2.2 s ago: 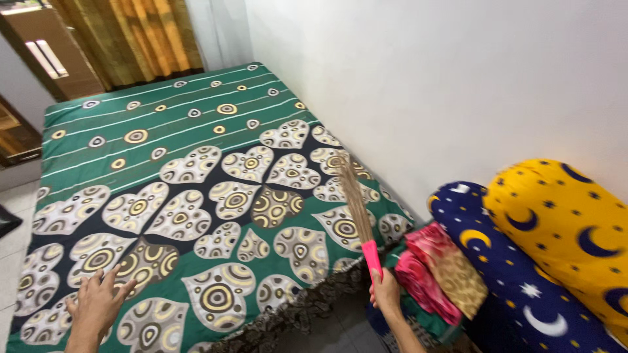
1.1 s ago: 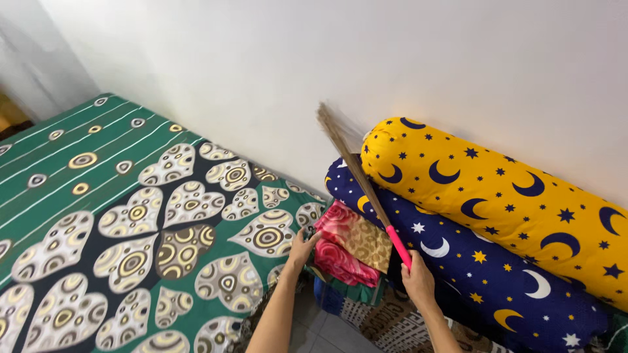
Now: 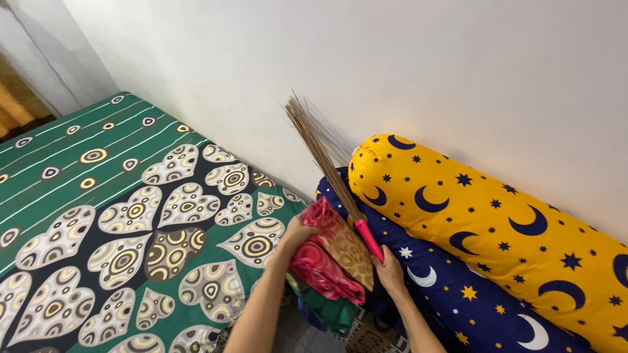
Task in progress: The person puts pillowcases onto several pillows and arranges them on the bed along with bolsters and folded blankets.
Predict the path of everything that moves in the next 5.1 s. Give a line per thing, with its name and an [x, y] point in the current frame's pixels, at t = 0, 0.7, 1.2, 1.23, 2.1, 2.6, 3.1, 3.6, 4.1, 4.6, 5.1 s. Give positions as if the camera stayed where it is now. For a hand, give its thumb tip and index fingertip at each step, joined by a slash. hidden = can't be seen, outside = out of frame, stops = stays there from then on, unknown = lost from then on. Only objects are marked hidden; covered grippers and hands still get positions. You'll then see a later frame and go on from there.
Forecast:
stick broom with pink handle: [341, 188] [331, 204] [327, 238] [326, 237] [344, 258] stops
stack of folded pink and green linens: [332, 260] [165, 286] [167, 304] stops
yellow moon-and-star bolster: [491, 230] [491, 230] [491, 230] [491, 230] [491, 230] [546, 245] [548, 226] [317, 196] [62, 287] [83, 319] [89, 316]
left hand: [321, 231]/[323, 212] [154, 273]/[98, 277] [256, 237]/[243, 226] [264, 236]/[252, 225] [358, 213]/[343, 186] [373, 165]/[355, 156] [341, 163]/[340, 161] [145, 197]/[156, 185] outside [79, 352]/[53, 347] [92, 334]/[65, 330]
right hand: [372, 255]/[378, 251] [361, 268]/[368, 257] [359, 304]/[370, 298] [359, 305]/[370, 299] [545, 224]/[573, 215] [567, 220]/[570, 247] [617, 189]/[621, 206] [392, 122]/[402, 129] [47, 230]/[87, 233] [153, 319]/[135, 291] [147, 304]/[136, 281]

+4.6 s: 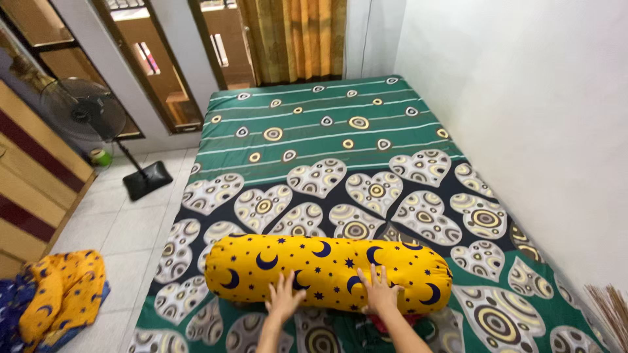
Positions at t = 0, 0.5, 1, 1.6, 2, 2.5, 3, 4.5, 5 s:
navy moon-and-star bolster: outside outside outside outside outside outside outside [319, 269] [308, 261]
left hand: [305, 291]/[290, 269] [320, 285]/[304, 263] [430, 247]/[412, 215] outside outside [627, 339]/[590, 284] [495, 306]/[468, 262] [296, 287]/[275, 255] [316, 282]/[301, 238]
right hand: [365, 313]/[361, 274] [370, 298]/[368, 267] [556, 287]/[565, 247] outside outside outside outside [315, 267]/[314, 246] [440, 291]/[450, 289]

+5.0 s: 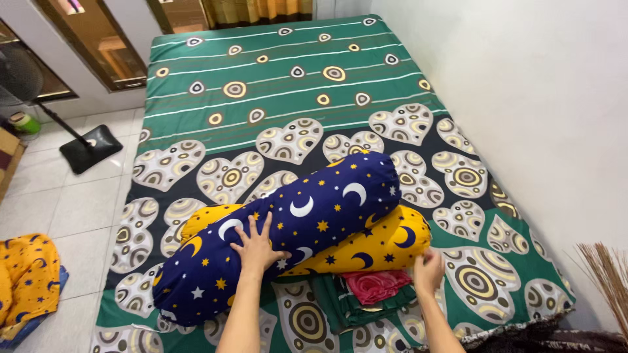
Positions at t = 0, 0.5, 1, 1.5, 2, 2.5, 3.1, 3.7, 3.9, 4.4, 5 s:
stack of folded pink and green linens: [371, 291] [368, 291] [368, 286] [451, 211] [334, 144] [145, 177] [137, 263] [152, 260] stops
navy moon-and-star bolster: [280, 235] [283, 231] [281, 225] [281, 242] [285, 258] [304, 236] stops
left hand: [290, 257]/[269, 212] [291, 256]/[269, 211] [283, 257]/[258, 217] [295, 280]/[276, 236] [258, 249]/[253, 233] [59, 225]/[104, 196] [147, 279]/[139, 254] [141, 260]/[132, 238] [95, 247]/[80, 222] outside outside
right hand: [418, 251]/[427, 249] [387, 264]/[399, 262] [387, 248]/[388, 245] [462, 199]/[481, 173] [380, 106]/[369, 85] [163, 148]/[170, 123] [204, 254]/[212, 237] [209, 262]/[215, 238] [199, 246]/[204, 219] [118, 179]/[121, 115] outside

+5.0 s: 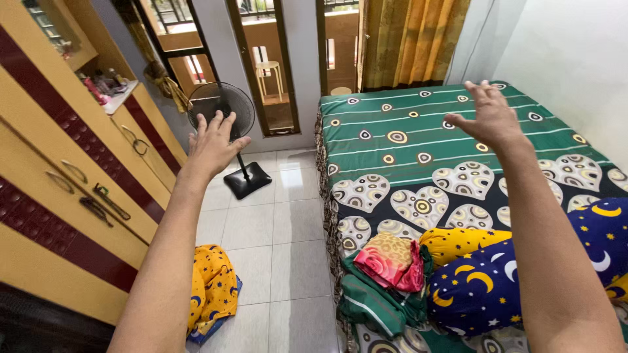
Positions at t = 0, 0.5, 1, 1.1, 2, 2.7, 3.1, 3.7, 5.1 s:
left hand: [250, 141]/[232, 115] [256, 107]/[251, 93] [261, 78]/[258, 69] [261, 76]/[259, 68] [286, 68]/[285, 61] [310, 109]/[311, 108] [313, 114]/[313, 115] [317, 110]/[316, 112] [316, 121]/[317, 123]
right hand: [444, 122]/[469, 84] [403, 105]/[424, 79] [370, 86]/[386, 64] [365, 83]/[380, 63] [345, 77]/[356, 64] [327, 122]/[333, 114] [328, 121]/[333, 114] [322, 105]/[331, 100] [335, 118]/[340, 113]

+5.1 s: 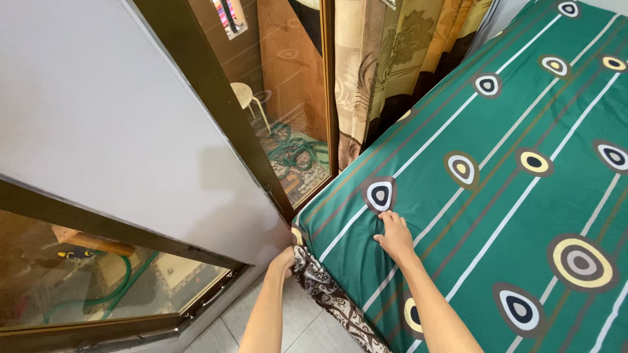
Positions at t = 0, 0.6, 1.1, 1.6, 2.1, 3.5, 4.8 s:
left hand: [309, 243]/[315, 250] [293, 226]/[297, 231] [312, 244]/[317, 246] [316, 243]/[320, 242] [282, 223]/[279, 225] [303, 236]/[295, 234] [347, 245]/[337, 218]
right hand: [377, 238]/[381, 217] [377, 239]/[382, 218] [375, 240]/[380, 219] [375, 239]/[379, 218] [374, 239]/[380, 217] [340, 257]/[348, 227] [348, 319]/[343, 287]

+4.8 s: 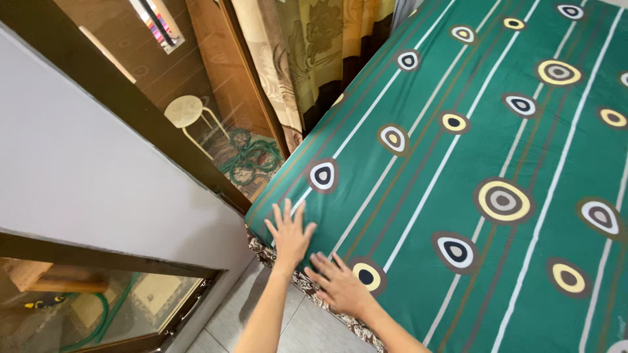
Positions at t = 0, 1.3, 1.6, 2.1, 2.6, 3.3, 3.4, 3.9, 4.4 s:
left hand: [310, 226]/[297, 202] outside unknown

